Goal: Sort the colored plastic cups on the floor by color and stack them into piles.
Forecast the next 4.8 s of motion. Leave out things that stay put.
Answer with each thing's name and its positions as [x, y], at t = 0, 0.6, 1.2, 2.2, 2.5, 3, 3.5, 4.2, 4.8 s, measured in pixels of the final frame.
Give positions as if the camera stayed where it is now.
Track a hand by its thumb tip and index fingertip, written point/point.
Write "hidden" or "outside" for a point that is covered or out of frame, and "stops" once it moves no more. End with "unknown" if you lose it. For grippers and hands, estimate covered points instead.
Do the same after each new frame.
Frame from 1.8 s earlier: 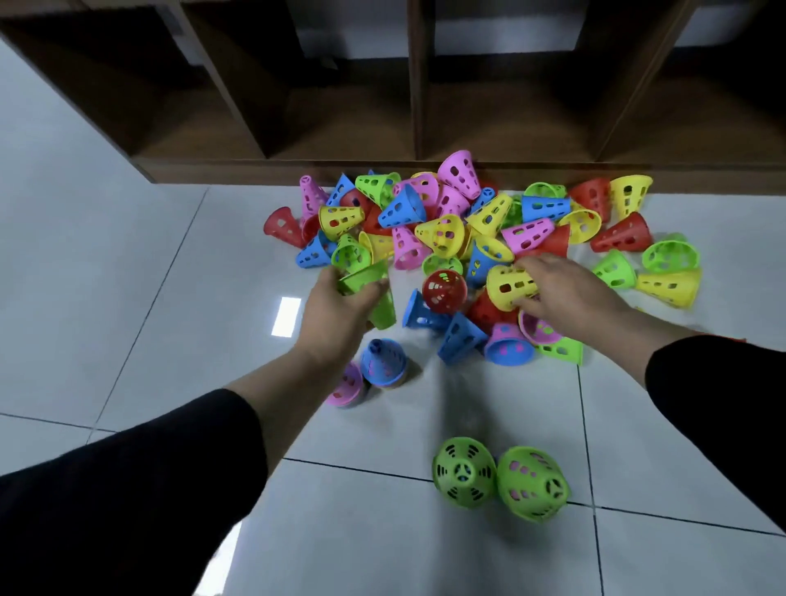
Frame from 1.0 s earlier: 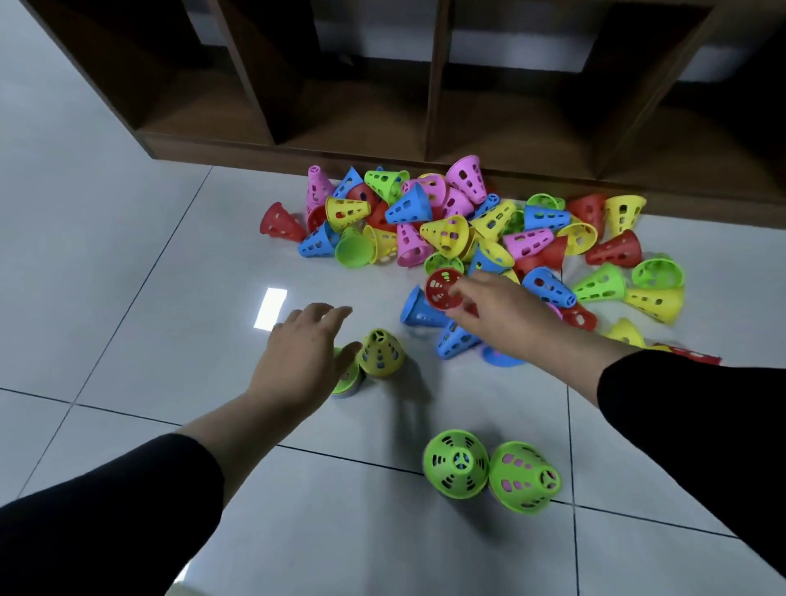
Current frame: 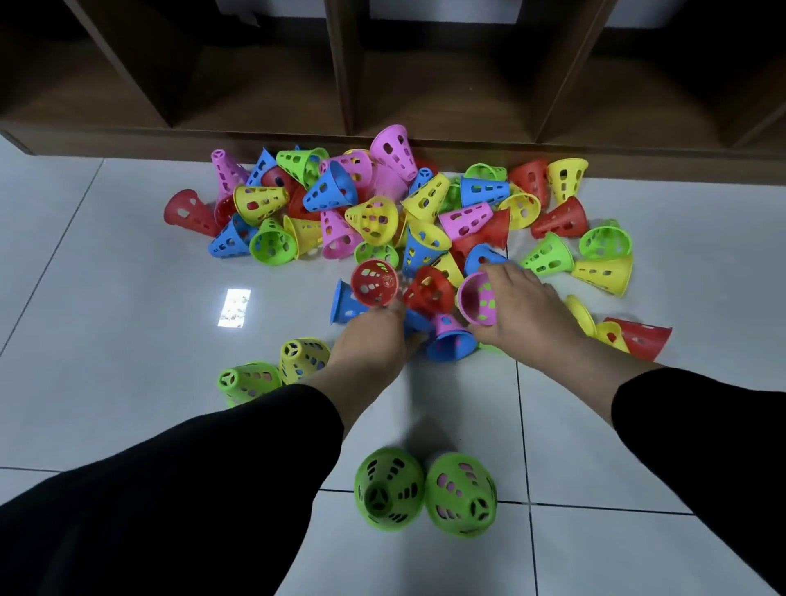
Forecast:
blue plastic cup: [415, 322] [270, 348] [252, 374] hidden hidden hidden [226, 408] hidden hidden
nested green and pink cups: [478, 300] [348, 316] [292, 344] [313, 366] [313, 366] [313, 366] [313, 366] hidden hidden
blue plastic cup: [348, 304] [348, 304] hidden [366, 321] [359, 312] [286, 257] [207, 363] [257, 382] [266, 396]
nested pink and blue cups: [451, 339] [451, 339] hidden [447, 339] [448, 333] [380, 290] [290, 312] [296, 371] [296, 371]
red plastic cup: [430, 291] [430, 291] [430, 291] [430, 291] [430, 291] [430, 291] [430, 291] [430, 291] [350, 357]
left hand: [423, 331]/[401, 313] [289, 340]/[249, 327] [234, 395]/[235, 352] [349, 329]/[347, 301] [342, 322]/[343, 292] [301, 263]/[296, 258] [212, 375]/[180, 348] [243, 388]/[225, 350] [320, 278]/[310, 256]
right hand: [469, 330]/[484, 272] [329, 365]/[329, 265] [290, 386]/[276, 313] [455, 336]/[454, 317] [455, 314]/[468, 313] [378, 265]/[372, 270] [255, 322]/[286, 299] [320, 331]/[320, 310] [336, 330]/[370, 344]

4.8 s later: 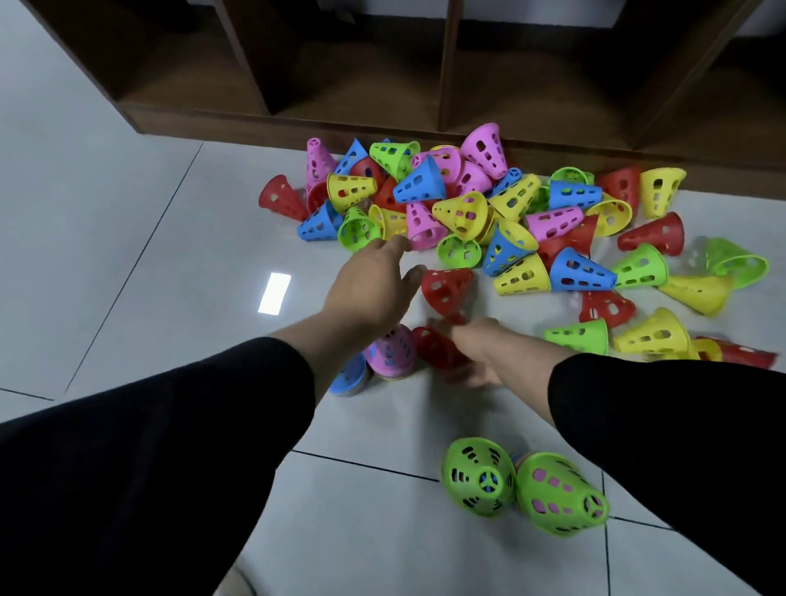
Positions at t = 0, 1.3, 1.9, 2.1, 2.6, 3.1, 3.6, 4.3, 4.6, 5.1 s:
red plastic cup: [446, 290] [335, 328] [336, 358] stops
red plastic cup: [437, 347] [394, 328] [390, 341] stops
yellow plastic cup: [523, 276] [523, 276] [523, 276] [523, 276] [523, 276] [546, 267] [551, 290] [492, 341] [497, 335] [506, 325]
green plastic cup: [578, 337] [578, 337] [578, 337] [578, 337] [578, 337] [580, 333] [591, 325] [538, 349] [551, 345] [551, 345]
left hand: [423, 266]/[410, 245] [341, 356]/[335, 317] [335, 313]/[340, 276] [468, 235]/[469, 195] [539, 331]/[535, 292] [525, 288]/[551, 255] [541, 293]/[539, 278] [480, 353]/[483, 308] [550, 323]/[537, 290] [601, 329]/[607, 314]
right hand: [422, 319]/[447, 337] [383, 346]/[391, 298] [554, 349]/[561, 312] [670, 338]/[669, 296] [620, 339]/[621, 336] [588, 349]/[593, 354] [601, 326]/[592, 333] [527, 346]/[552, 330] [623, 312]/[631, 299] [672, 335]/[669, 350]

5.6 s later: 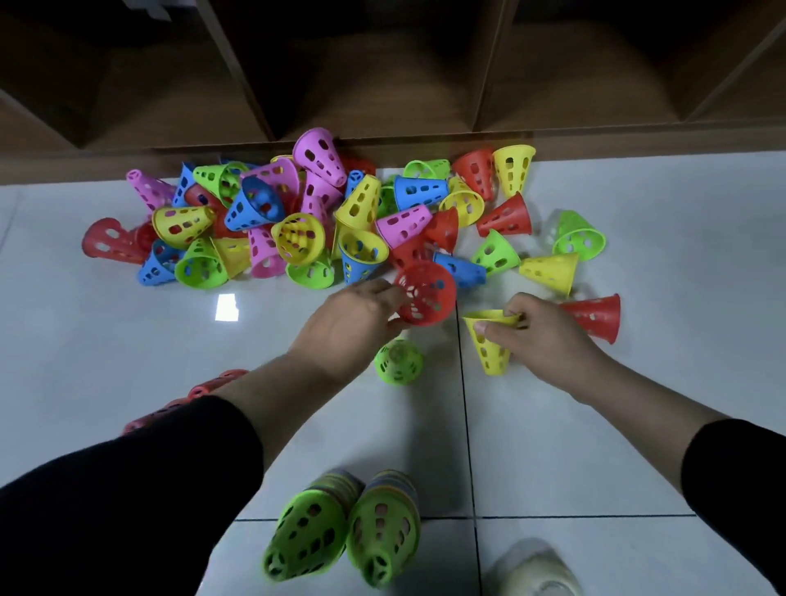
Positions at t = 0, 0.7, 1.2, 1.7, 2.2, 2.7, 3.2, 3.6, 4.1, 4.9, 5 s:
red plastic cup: [424, 294] [325, 346] [338, 356] [338, 356] [338, 356] [338, 356] hidden hidden hidden hidden hidden
yellow plastic cup: [491, 339] [385, 352] [389, 355] [392, 358] hidden hidden hidden hidden hidden hidden hidden
blue plastic cup: [461, 270] [461, 270] [461, 270] [510, 337] [459, 299] [325, 335] [347, 363] [347, 363] [347, 363] hidden hidden
yellow plastic cup: [555, 350] [555, 350] [557, 349] [559, 349] [523, 316] [380, 359] [402, 350] [402, 350] [402, 350] hidden hidden
red plastic cup: [594, 317] [594, 317] [594, 317] [594, 317] [594, 317] [594, 317] [544, 361] [482, 326] [370, 297] [342, 359] [342, 359]
yellow plastic cup: [550, 272] [550, 272] [550, 272] [550, 272] [550, 272] [550, 272] [550, 272] [550, 272] [545, 285] [379, 356] [379, 356]
left hand: [401, 326]/[399, 308] [319, 364]/[329, 294] [436, 337]/[431, 303] [527, 329]/[489, 315] [469, 298]/[441, 277] [338, 353]/[320, 310] [422, 328]/[420, 314] [497, 301]/[493, 312] [386, 276]/[376, 278] [343, 312]/[323, 285] [363, 286]/[343, 254]
right hand: [476, 323]/[512, 331] [390, 365]/[381, 294] [518, 320]/[525, 295] [557, 373]/[562, 327] [516, 343]/[512, 288] [376, 387]/[380, 323] [523, 370]/[556, 337] [478, 355]/[479, 318] [551, 308]/[555, 278] [475, 263]/[499, 239] [496, 250]/[527, 242]

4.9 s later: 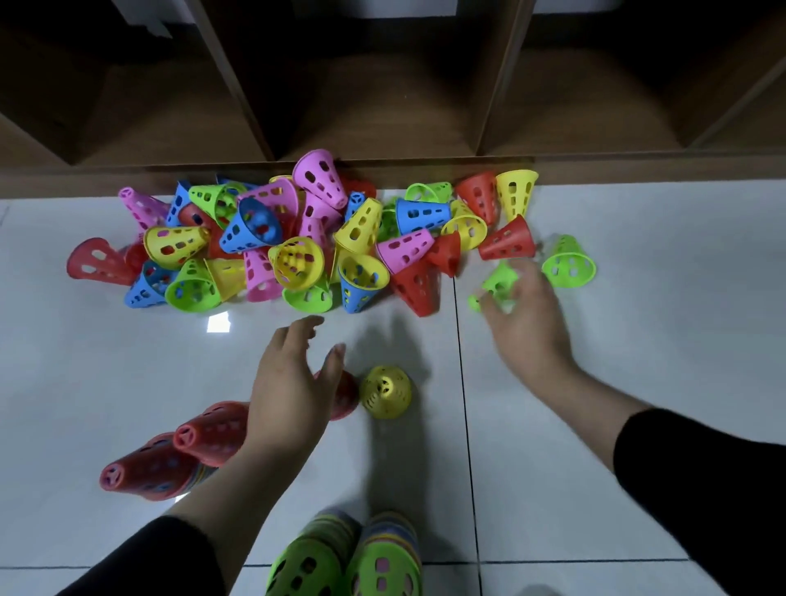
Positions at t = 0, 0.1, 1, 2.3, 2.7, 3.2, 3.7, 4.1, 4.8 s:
green plastic cup: [495, 285] [495, 289] [389, 385] [384, 390] [384, 390] hidden hidden hidden hidden
nested blue and yellow cups: [361, 281] [361, 281] [295, 375] [343, 394] [343, 394] [343, 394] hidden hidden hidden
red plastic cup: [415, 288] [415, 288] [415, 288] [426, 298] [343, 301] [322, 396] [323, 392] [323, 392] hidden
green plastic cup: [567, 263] [567, 263] [567, 263] [552, 291] [509, 293] [372, 390] [377, 392] [377, 392] hidden
yellow plastic cup: [296, 262] [296, 262] [296, 262] [296, 262] [296, 262] [296, 262] [296, 262] [266, 260] [332, 390]
pink plastic cup: [404, 249] [404, 249] [404, 249] [404, 249] [404, 249] [404, 249] [404, 249] [387, 259] [380, 393]
left hand: [341, 345]/[321, 315] [362, 316]/[342, 283] [303, 395]/[304, 335] [420, 282]/[407, 299] [366, 278]/[342, 274] [325, 423]/[323, 329] [270, 307]/[269, 273] [271, 291]/[250, 281] [337, 424]/[333, 350]
right hand: [478, 292]/[504, 267] [499, 278]/[530, 269] [388, 409]/[369, 321] [537, 254]/[570, 260] [492, 276]/[510, 239] [356, 445]/[336, 374] [421, 280]/[405, 235] [401, 272]/[398, 239] [368, 397]/[375, 340]

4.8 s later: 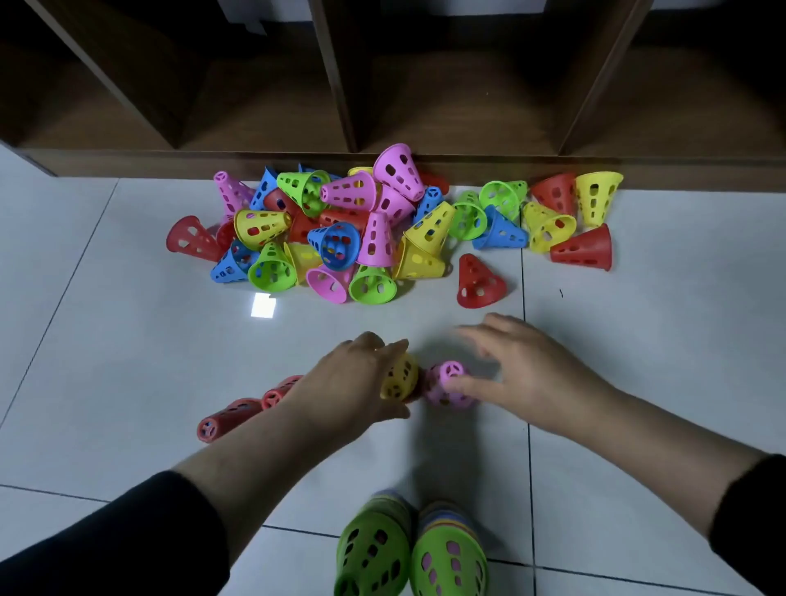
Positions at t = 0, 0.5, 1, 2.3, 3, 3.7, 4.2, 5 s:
green plastic cup: [372, 285] [383, 277] [396, 294] [393, 378] hidden hidden hidden hidden
red plastic cup: [478, 283] [448, 289] [468, 304] [446, 385] hidden hidden hidden hidden
pink plastic cup: [377, 241] [377, 241] [377, 241] [392, 301] [396, 371] [396, 379] [396, 379] hidden
yellow plastic cup: [418, 262] [418, 262] [418, 262] [475, 291] [441, 388] stops
pink plastic cup: [329, 283] [329, 283] [329, 283] [329, 283] [329, 283] [341, 279] [347, 292] [384, 389]
blue plastic cup: [335, 243] [335, 243] [335, 243] [335, 243] [335, 243] [338, 251] [419, 277] [454, 398]
left hand: [409, 408]/[407, 337] [394, 275]/[377, 267] [400, 321]/[375, 275] [380, 291]/[386, 273] [415, 388]/[392, 329] [351, 288]/[324, 270] [347, 311]/[324, 281] [375, 385]/[351, 331]
right hand: [448, 384]/[451, 330] [438, 283]/[446, 278] [456, 314]/[463, 277] [458, 311]/[471, 296] [435, 381]/[437, 330] [348, 239]/[339, 231] [424, 244]/[420, 238] [463, 343]/[461, 351]

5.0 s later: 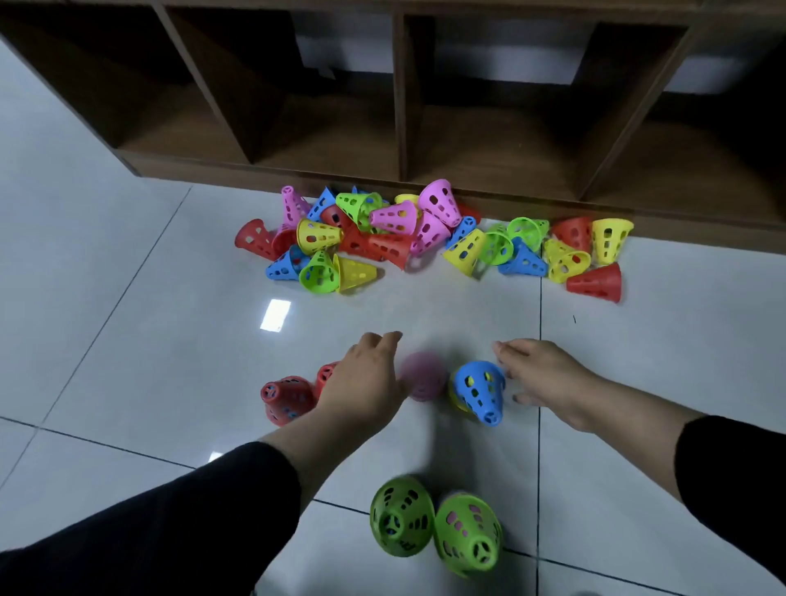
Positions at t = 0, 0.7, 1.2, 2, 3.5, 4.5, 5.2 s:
blue plastic cup: [480, 390] [471, 387] [463, 387] [463, 387] [463, 387] hidden hidden
green plastic cup: [319, 273] [319, 273] [319, 273] [333, 278] [361, 290] [432, 373] [425, 380]
yellow plastic cup: [356, 273] [356, 273] [356, 273] [350, 287] [478, 370] [473, 384] [473, 384]
red plastic cup: [597, 283] [597, 283] [597, 283] [597, 283] [597, 283] [597, 283] [588, 302]
left hand: [416, 369]/[398, 324] [425, 387]/[429, 348] [287, 287]/[291, 257] [297, 286]/[313, 278] [361, 255]/[360, 270] [434, 362]/[440, 313] [466, 273]/[450, 252]
right hand: [493, 342]/[489, 350] [475, 383]/[471, 360] [396, 294]/[395, 264] [355, 292]/[339, 255] [466, 380]/[463, 319] [485, 347]/[497, 333] [604, 318]/[603, 295]

